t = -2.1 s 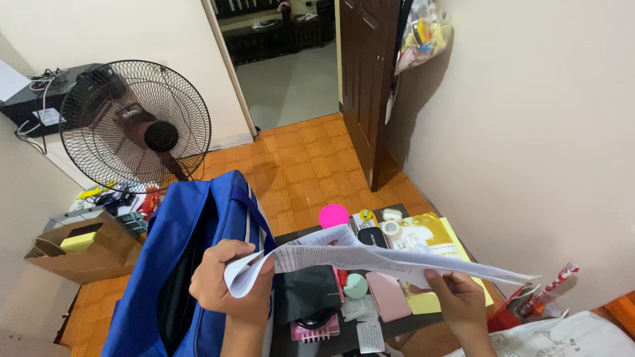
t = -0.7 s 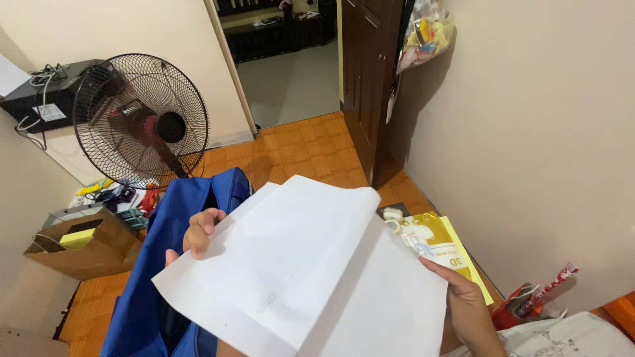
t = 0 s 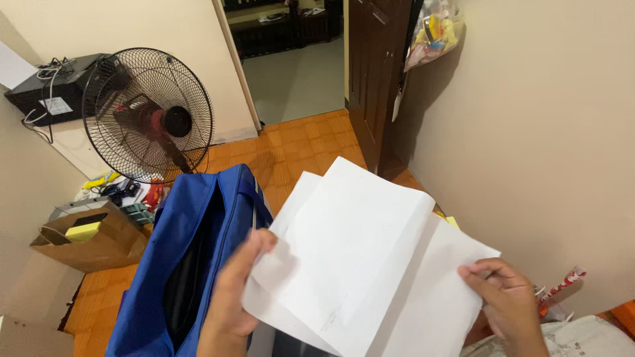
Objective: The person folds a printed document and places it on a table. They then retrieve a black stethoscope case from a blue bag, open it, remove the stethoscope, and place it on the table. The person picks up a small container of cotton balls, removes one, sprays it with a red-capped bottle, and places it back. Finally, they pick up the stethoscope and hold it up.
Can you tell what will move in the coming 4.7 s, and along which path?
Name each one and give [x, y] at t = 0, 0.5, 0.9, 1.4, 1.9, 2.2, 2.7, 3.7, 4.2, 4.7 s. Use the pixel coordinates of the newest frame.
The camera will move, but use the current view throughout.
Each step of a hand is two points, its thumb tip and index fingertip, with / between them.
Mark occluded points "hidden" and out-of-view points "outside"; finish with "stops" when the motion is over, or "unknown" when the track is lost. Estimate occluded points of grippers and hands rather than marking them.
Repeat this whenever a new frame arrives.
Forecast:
white printed paper sheets: [362, 263] [386, 258] [387, 265] [393, 272] [390, 273] [392, 279] [392, 297] [397, 291] [384, 264] [386, 271]
left hand: [255, 232]/[272, 249] [309, 262]/[291, 221] [300, 278]/[288, 217] [319, 270]/[308, 241] [308, 249]/[308, 247] [309, 249]/[311, 247] [310, 250]/[312, 257] [305, 249]/[309, 252] [303, 240]/[302, 241] [306, 239]/[305, 240]
right hand: [468, 273]/[473, 268] [487, 269]/[488, 264] [490, 270]/[491, 261] [483, 269]/[488, 260] [484, 269]/[486, 261] [486, 266]/[507, 240] [499, 280]/[489, 263] [484, 283]/[481, 271] [466, 288]/[457, 281] [467, 297]/[461, 281]

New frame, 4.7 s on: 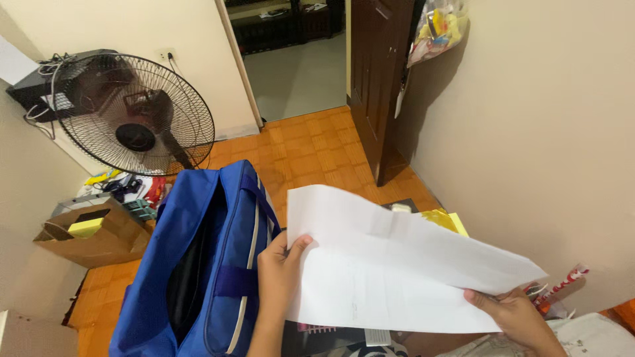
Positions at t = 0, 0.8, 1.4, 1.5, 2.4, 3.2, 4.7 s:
white printed paper sheets: [389, 268] [387, 232] [378, 226] [389, 243] [429, 253] [407, 261] [381, 261]
left hand: [309, 235]/[308, 236] [299, 232]/[303, 235] [312, 246]/[316, 237] [316, 248]/[319, 240] [307, 245]/[305, 236] [316, 243]/[317, 237] [321, 239]/[312, 225]
right hand: [471, 294]/[465, 278] [394, 310]/[400, 279] [455, 245]/[458, 236] [467, 239]/[470, 233] [606, 244]/[602, 250] [528, 238]/[528, 235] [435, 258]/[445, 240]

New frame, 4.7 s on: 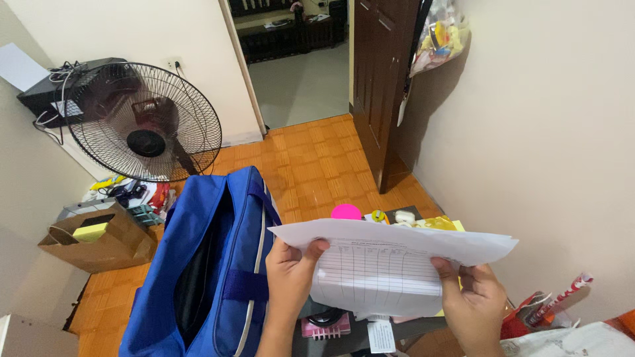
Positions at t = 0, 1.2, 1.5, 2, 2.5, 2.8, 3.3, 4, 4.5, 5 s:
white printed paper sheets: [385, 266] [381, 279] [380, 286] [382, 290] [386, 286] [387, 282] [385, 282] [391, 281] [399, 281] [397, 304]
left hand: [326, 244]/[317, 230] [323, 241]/[319, 233] [323, 240]/[321, 234] [326, 245]/[311, 222] [348, 269]/[329, 232] [347, 265]/[328, 232] [345, 264]/[326, 235] [351, 267]/[339, 241] [341, 266]/[340, 243] [338, 271]/[340, 250]
right hand: [438, 263]/[447, 245] [436, 264]/[446, 249] [432, 264]/[442, 251] [438, 261]/[447, 252] [441, 258]/[451, 245] [437, 259]/[449, 245] [435, 257]/[430, 255] [444, 254]/[441, 250] [433, 271]/[439, 248] [449, 253]/[430, 245]

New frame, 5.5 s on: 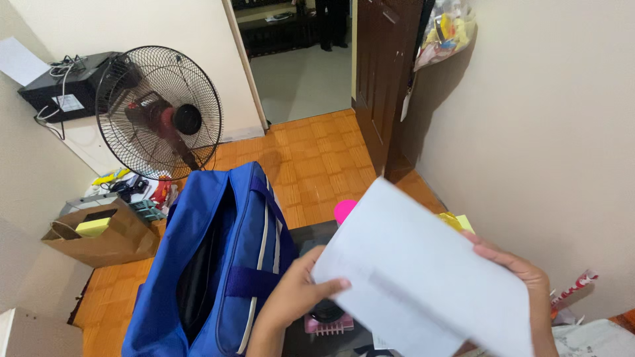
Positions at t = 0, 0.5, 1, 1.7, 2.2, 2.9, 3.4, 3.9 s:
white printed paper sheets: [417, 273] [397, 264] [388, 269] [409, 267] [415, 265] [427, 284] [428, 327] [435, 330]
left hand: [348, 284]/[347, 256] [350, 263]/[350, 259] [349, 264]/[353, 256] [349, 273]/[355, 268] [344, 266]/[348, 259] [326, 262]/[332, 256] [340, 299]/[350, 276] [345, 320]/[361, 311]
right hand: [480, 265]/[474, 245] [462, 279]/[456, 262] [445, 293]/[440, 276] [508, 297]/[501, 246] [470, 317]/[473, 287] [517, 313]/[516, 283] [539, 348]/[533, 347] [538, 338]/[523, 328]

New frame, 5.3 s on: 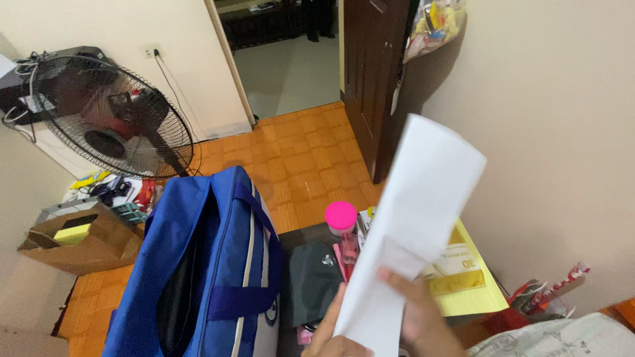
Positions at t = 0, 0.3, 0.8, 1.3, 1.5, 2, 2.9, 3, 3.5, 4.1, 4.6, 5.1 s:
white printed paper sheets: [407, 238] [405, 256] [395, 247] [352, 292] [348, 291] [366, 316] outside outside [335, 244] [389, 239] [571, 202] [517, 262]
left hand: [359, 345]/[362, 339] [349, 336]/[348, 313] [320, 317]/[315, 292] [319, 316]/[318, 293] [319, 313]/[313, 293] [328, 335]/[326, 316] [385, 346]/[384, 333] [378, 338]/[377, 330] [232, 233]/[227, 233] [302, 281]/[296, 278] [297, 265]/[300, 264] [323, 273]/[326, 275]
right hand: [385, 272]/[376, 257] [439, 222]/[435, 213] [421, 279]/[418, 253] [417, 325]/[408, 325] [411, 349]/[400, 333] [413, 310]/[402, 271] [379, 341]/[373, 334] [377, 337]/[373, 332] [438, 300]/[415, 297] [414, 302]/[392, 277] [571, 247]/[585, 249] [532, 278]/[540, 269]

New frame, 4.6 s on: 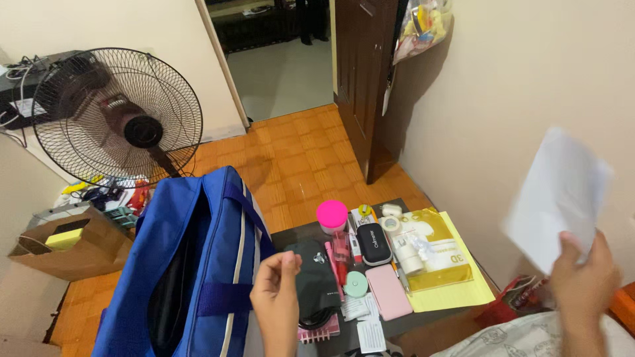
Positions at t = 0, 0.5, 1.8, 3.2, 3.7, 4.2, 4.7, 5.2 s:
white printed paper sheets: [558, 198] [509, 259] [485, 278] [473, 304] [475, 307] [475, 307] hidden hidden
left hand: [290, 260]/[294, 260] [316, 268]/[319, 270] [324, 279]/[326, 281] [330, 284]/[333, 288] stops
right hand: [558, 242]/[572, 244] [523, 274]/[530, 265] [491, 289]/[485, 279] [470, 251]/[461, 254] [457, 257]/[459, 253] [474, 250]/[463, 251] [458, 265]/[463, 245] [466, 246]/[463, 249]

